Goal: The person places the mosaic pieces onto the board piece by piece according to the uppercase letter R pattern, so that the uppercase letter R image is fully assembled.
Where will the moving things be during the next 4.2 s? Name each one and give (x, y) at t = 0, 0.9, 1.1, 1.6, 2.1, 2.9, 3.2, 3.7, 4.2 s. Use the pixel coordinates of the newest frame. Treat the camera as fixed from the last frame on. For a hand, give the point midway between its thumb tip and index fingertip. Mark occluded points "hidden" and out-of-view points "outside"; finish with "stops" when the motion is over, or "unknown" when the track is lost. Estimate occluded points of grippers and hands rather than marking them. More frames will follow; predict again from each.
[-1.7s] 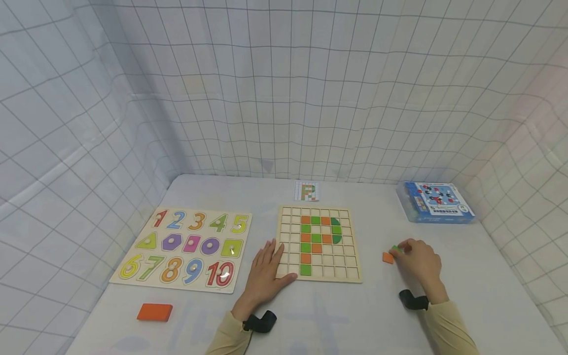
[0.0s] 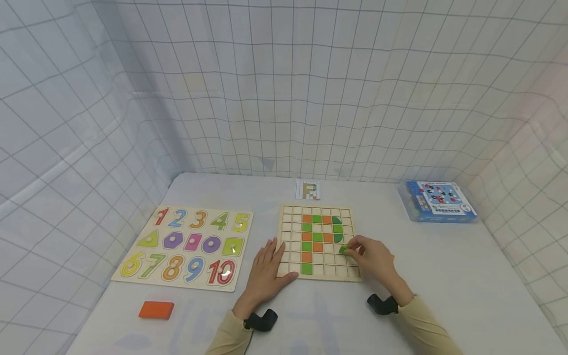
green square mosaic tile: (343, 250) (328, 258) stops
right hand: (337, 251) (321, 258) (322, 258) (323, 258) (327, 254) (375, 237) (381, 242) (381, 253) (381, 259)

